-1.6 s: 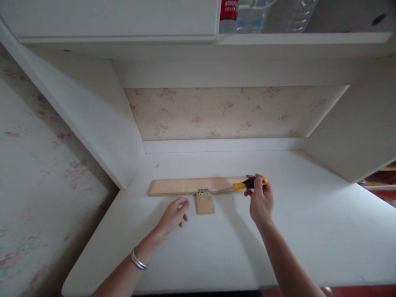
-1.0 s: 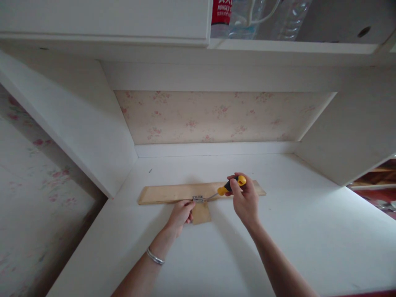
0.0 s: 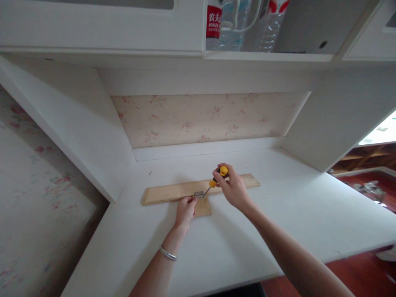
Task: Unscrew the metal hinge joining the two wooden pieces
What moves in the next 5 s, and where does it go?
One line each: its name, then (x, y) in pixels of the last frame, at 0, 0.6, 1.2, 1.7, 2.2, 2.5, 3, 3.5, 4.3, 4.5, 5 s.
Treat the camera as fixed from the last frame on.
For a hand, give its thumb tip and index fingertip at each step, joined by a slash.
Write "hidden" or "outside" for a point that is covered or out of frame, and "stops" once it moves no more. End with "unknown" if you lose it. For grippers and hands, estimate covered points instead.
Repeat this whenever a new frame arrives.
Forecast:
yellow and black screwdriver: (215, 181) (201, 177) stops
right hand: (216, 173)/(217, 167) (197, 170)/(197, 165) (195, 170)/(197, 168) (197, 171)/(195, 166) (199, 166)/(199, 164) (199, 167)/(199, 165) (199, 169)/(197, 163) (201, 169)/(199, 166) (195, 171)/(200, 167) (202, 172)/(196, 165) (200, 169)/(201, 167)

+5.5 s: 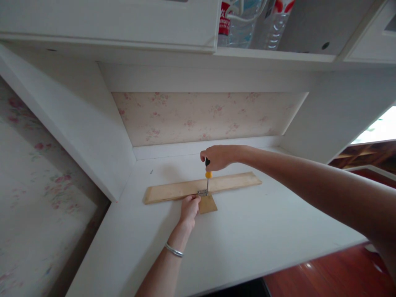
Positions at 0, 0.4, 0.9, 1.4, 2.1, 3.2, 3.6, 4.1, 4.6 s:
left hand: (202, 197)/(200, 202) (201, 198)/(200, 203) (200, 197)/(200, 203) (201, 195)/(202, 202) (202, 196)/(200, 202) (207, 194)/(204, 192) stops

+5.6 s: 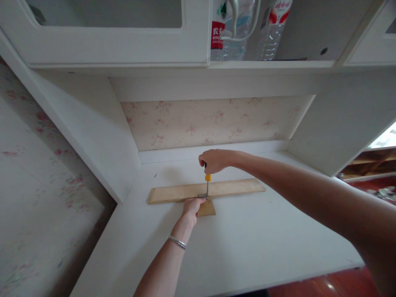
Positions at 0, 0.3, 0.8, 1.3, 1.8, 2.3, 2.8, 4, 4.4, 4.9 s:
right hand: (208, 171)/(203, 167) (207, 170)/(204, 165) (203, 168)/(206, 166) (206, 169)/(202, 163) (204, 168)/(207, 166) (203, 167)/(201, 162) (206, 171)/(202, 166) (208, 168)/(200, 165) (202, 164)/(200, 162) (201, 164)/(200, 163)

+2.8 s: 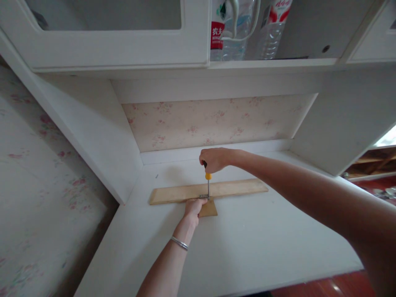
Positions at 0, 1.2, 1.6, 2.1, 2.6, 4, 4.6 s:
right hand: (207, 171)/(203, 167) (209, 169)/(201, 165) (203, 165)/(201, 162) (202, 165)/(201, 163) (199, 161)/(204, 159) (205, 166)/(198, 160) (202, 167)/(200, 162)

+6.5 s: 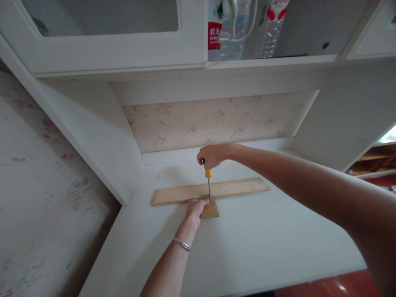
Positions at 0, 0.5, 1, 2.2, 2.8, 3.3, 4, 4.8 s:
yellow and black screwdriver: (208, 173) (208, 172) (207, 172) (207, 173) (209, 167) (237, 175) (246, 190) (243, 196)
right hand: (207, 168)/(202, 167) (201, 163)/(205, 163) (204, 167)/(204, 164) (204, 168)/(203, 165) (212, 160)/(208, 157) (243, 171)/(244, 170) (257, 191)/(256, 190) (254, 195)/(251, 194)

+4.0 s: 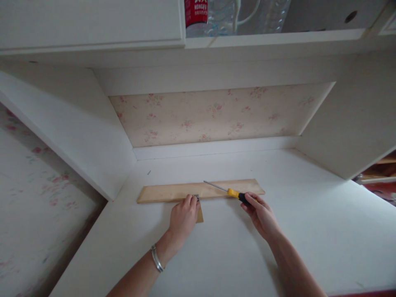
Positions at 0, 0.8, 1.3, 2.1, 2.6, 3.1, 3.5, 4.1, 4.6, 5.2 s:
yellow and black screwdriver: (235, 194) (231, 200) stops
left hand: (196, 204)/(196, 202) (196, 205)/(200, 201) (197, 206)/(202, 199) (196, 208)/(202, 201) (196, 207)/(202, 199) (195, 208)/(202, 202) (183, 197)/(188, 193) (144, 175)/(144, 175) (145, 171)/(145, 172) (148, 178)/(149, 179)
right hand: (247, 196)/(247, 195) (243, 201)/(241, 198) (242, 201)/(241, 199) (243, 200)/(242, 198) (242, 199)/(242, 198) (242, 200)/(242, 198) (242, 201)/(241, 198) (241, 200)/(241, 197) (240, 202)/(242, 196) (242, 203)/(244, 196)

